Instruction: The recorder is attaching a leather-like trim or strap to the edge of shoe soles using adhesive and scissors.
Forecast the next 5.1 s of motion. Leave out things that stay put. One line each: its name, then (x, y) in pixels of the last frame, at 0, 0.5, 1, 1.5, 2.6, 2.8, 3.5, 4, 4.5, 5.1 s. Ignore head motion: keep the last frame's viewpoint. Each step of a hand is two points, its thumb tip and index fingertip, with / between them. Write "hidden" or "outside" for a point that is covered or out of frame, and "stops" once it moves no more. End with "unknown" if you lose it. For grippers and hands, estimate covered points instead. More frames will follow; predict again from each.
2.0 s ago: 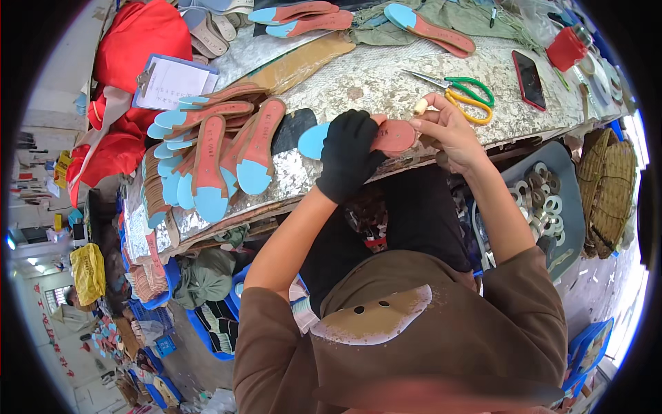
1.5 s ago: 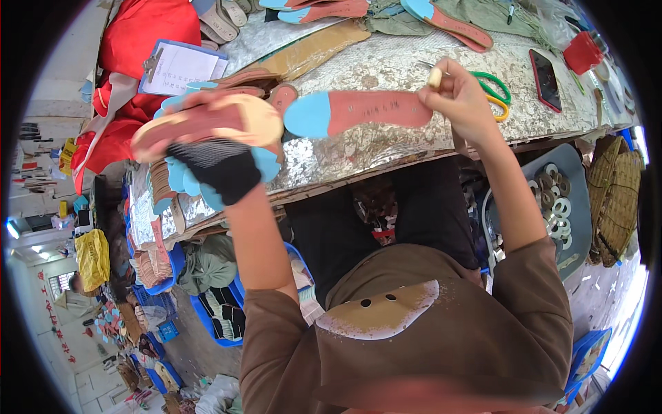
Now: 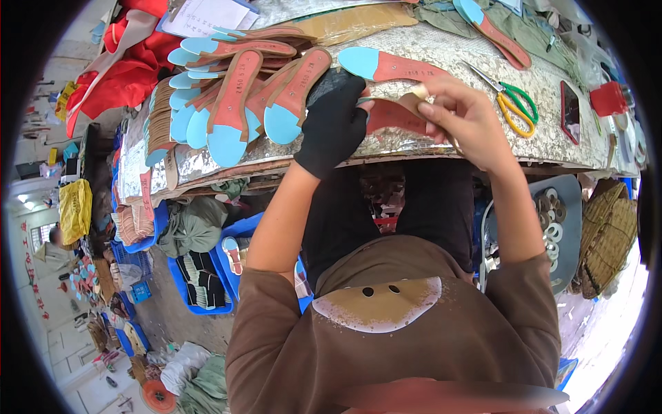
red insole with blue toe: (391, 114) (415, 109) (413, 109) (411, 109) (409, 110) (418, 111) (435, 123) (446, 160) (406, 172) (425, 174)
long tan leather trim strip: (419, 108) (457, 128) (460, 130) (458, 126) (416, 96) (425, 96) (460, 122) (466, 155) (448, 157) (526, 177)
left hand: (367, 106)/(368, 94) (389, 98)/(384, 74) (387, 100)/(379, 63) (388, 99)/(378, 62) (400, 97)/(398, 88) (406, 100)/(416, 95) (427, 119)/(441, 115) (442, 162)/(429, 149) (413, 154)/(415, 144) (443, 153)/(440, 146)
right hand: (421, 104)/(416, 96) (415, 85)/(416, 73) (403, 79)/(400, 64) (403, 86)/(398, 81) (429, 99)/(436, 94) (434, 101)/(441, 95) (472, 127)/(481, 123) (479, 150)/(494, 162) (455, 165)/(463, 159) (439, 170)/(452, 165)

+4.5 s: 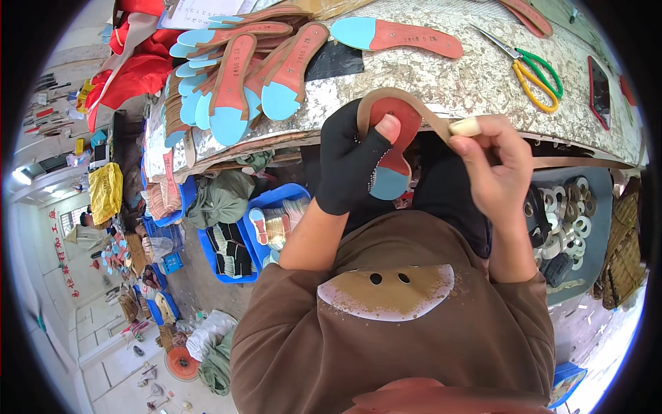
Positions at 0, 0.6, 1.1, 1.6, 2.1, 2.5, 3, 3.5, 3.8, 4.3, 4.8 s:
red insole with blue toe: (391, 143) (413, 146) (404, 149) (364, 147) (375, 144) (315, 158) (298, 177) (228, 186) (205, 184) (278, 138) (296, 134)
scissors with green and yellow handles: (524, 68) (524, 68) (524, 68) (524, 68) (524, 68) (524, 68) (524, 68) (524, 68) (524, 68) (537, 76) (372, 205)
long tan leather trim strip: (440, 126) (538, 154) (555, 167) (554, 177) (582, 179) (535, 172) (524, 162) (468, 236) (402, 212) (333, 209) (378, 202)
left hand: (396, 123)/(403, 112) (436, 122)/(436, 115) (433, 126)/(434, 130) (425, 142)/(421, 130) (432, 159)/(448, 146) (364, 192)/(390, 166) (351, 207)/(359, 165) (223, 199)/(250, 178) (207, 169)/(226, 168) (260, 146)/(282, 141) (297, 137)/(306, 132)
right hand: (451, 136)/(459, 129) (435, 141)/(448, 135) (443, 162)/(453, 160) (455, 153)/(452, 143) (471, 165)/(475, 152) (623, 161)/(630, 159) unknown

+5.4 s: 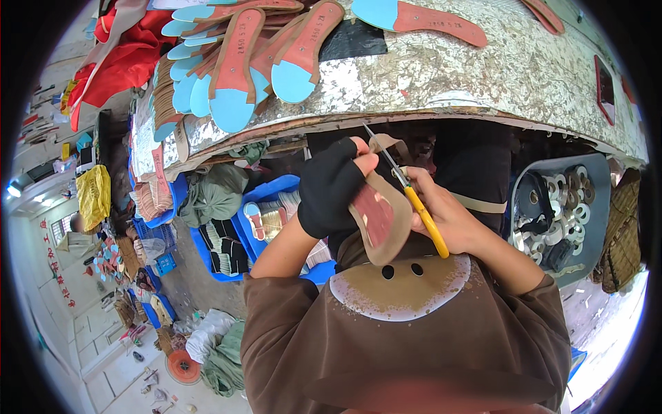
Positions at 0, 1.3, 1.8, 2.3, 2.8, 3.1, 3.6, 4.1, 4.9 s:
red insole with blue toe: (374, 207) (365, 147) (302, 32) (271, 62) stops
red insole with blue toe: (419, 19) (419, 19) (422, 21) (427, 59) stops
scissors with green and yellow handles: (410, 194) (547, 75) stops
long tan leather trim strip: (465, 202) hidden (480, 199) (472, 204) (473, 184) (487, 161) (466, 125) (505, 152) (433, 202)
left hand: (375, 180)/(373, 155) (357, 133)/(372, 123) (362, 22)/outside (450, 198)/(447, 190) (446, 187)/(444, 173) (394, 173)/(389, 166) (400, 100)/(402, 104) (455, 128)/(467, 108) (485, 187)/(493, 166)
right hand: (399, 221)/(402, 175) (413, 160)/(430, 163) (462, 40)/(459, 23) (451, 132)/(454, 118) (492, 204)/(502, 183) (563, 149)/(565, 154) (499, 187)/(506, 168) (544, 172)/(560, 161) (397, 149)/(400, 132)

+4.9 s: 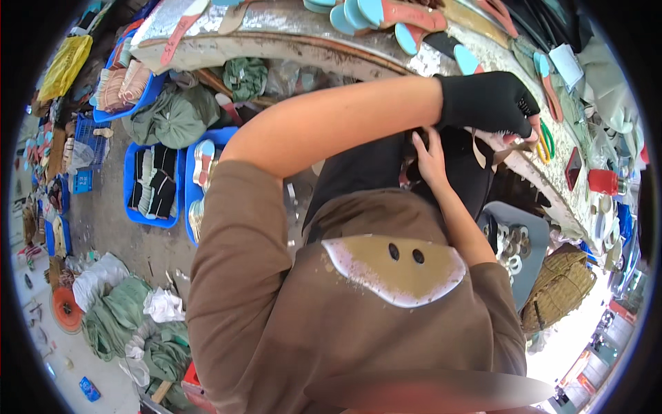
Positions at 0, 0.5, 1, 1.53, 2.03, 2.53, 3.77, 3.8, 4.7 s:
red insole with blue toe: (474, 65) (474, 65) (474, 65) (474, 65) (495, 86) (503, 86) (503, 91) (502, 91) (511, 102)
long tan leather trim strip: (496, 153) (511, 148) (473, 178) (505, 197) (486, 148) (514, 144) (513, 145) (513, 146) (516, 164)
left hand: (539, 148)/(537, 145) (519, 129)/(518, 128) (405, 153)/(403, 149) (434, 144)/(435, 140) (475, 62)/(477, 53) (473, 71)/(481, 60) (478, 71)/(476, 67) (476, 70)/(475, 66) (488, 90)/(497, 94)
right hand: (417, 138)/(422, 127) (457, 180)/(467, 170) (517, 197)/(528, 202) (446, 137)/(446, 112) (477, 100)/(471, 100) (493, 71)/(495, 69) (499, 87)/(501, 93) (499, 87)/(501, 93) (508, 108)/(513, 108)

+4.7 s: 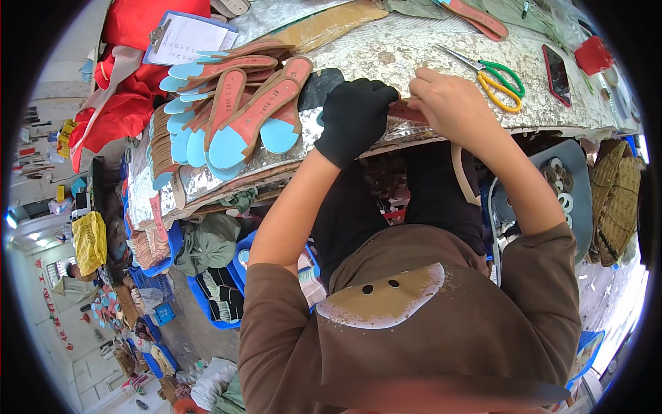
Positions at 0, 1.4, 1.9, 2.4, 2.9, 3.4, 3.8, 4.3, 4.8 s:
red insole with blue toe: (401, 112) (329, 177) (344, 181) (351, 174) (330, 185) (327, 173) (276, 182) (289, 160) (355, 215)
scissors with green and yellow handles: (488, 78) (488, 78) (488, 78) (488, 78) (488, 78) (488, 78) (484, 73) (419, 185) (384, 210)
long tan leather trim strip: (458, 171) (362, 147) (459, 163) (464, 163) (464, 168) (396, 190) (389, 200) (386, 190) (441, 199)
left hand: (384, 105)/(395, 99) (313, 157)/(322, 145) (344, 149)/(350, 144) (375, 171)/(370, 163) (358, 176)/(349, 166) (331, 197)/(354, 191) (271, 189)/(300, 188) (309, 162)/(314, 155) (346, 201)/(346, 180)
right hand: (417, 102)/(423, 97) (359, 159)/(364, 152) (362, 173)/(370, 163) (383, 170)/(384, 163) (379, 174)/(382, 168) (420, 170)/(419, 166) (497, 103)/(494, 81) (433, 213)/(426, 146) (381, 231)/(379, 198)

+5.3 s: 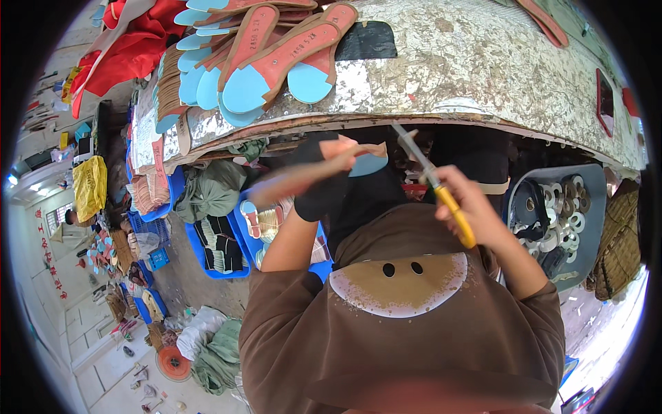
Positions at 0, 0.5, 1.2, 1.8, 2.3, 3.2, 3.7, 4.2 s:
red insole with blue toe: (326, 171) (354, 132) (305, 55) (262, 51) stops
scissors with green and yellow handles: (437, 186) (532, 63) stops
red insole with blue toe: hidden hidden outside outside outside (415, 93) (501, 37) (451, 17)
red insole with blue toe: hidden hidden hidden hidden hidden hidden (358, 105) (422, 85)
left hand: (357, 159)/(356, 145) (385, 145)/(365, 128) (364, 36)/(349, 22) (321, 75)/(328, 54) (324, 76)/(336, 47) (425, 125)/(399, 53) (371, 103)/(355, 57) (383, 126)/(334, 91)
right hand: (430, 210)/(434, 178) (444, 154)/(442, 128) (452, 110)/(459, 101) outside outside (437, 143)/(449, 104) (503, 93)/(512, 59) (487, 159)/(483, 146)

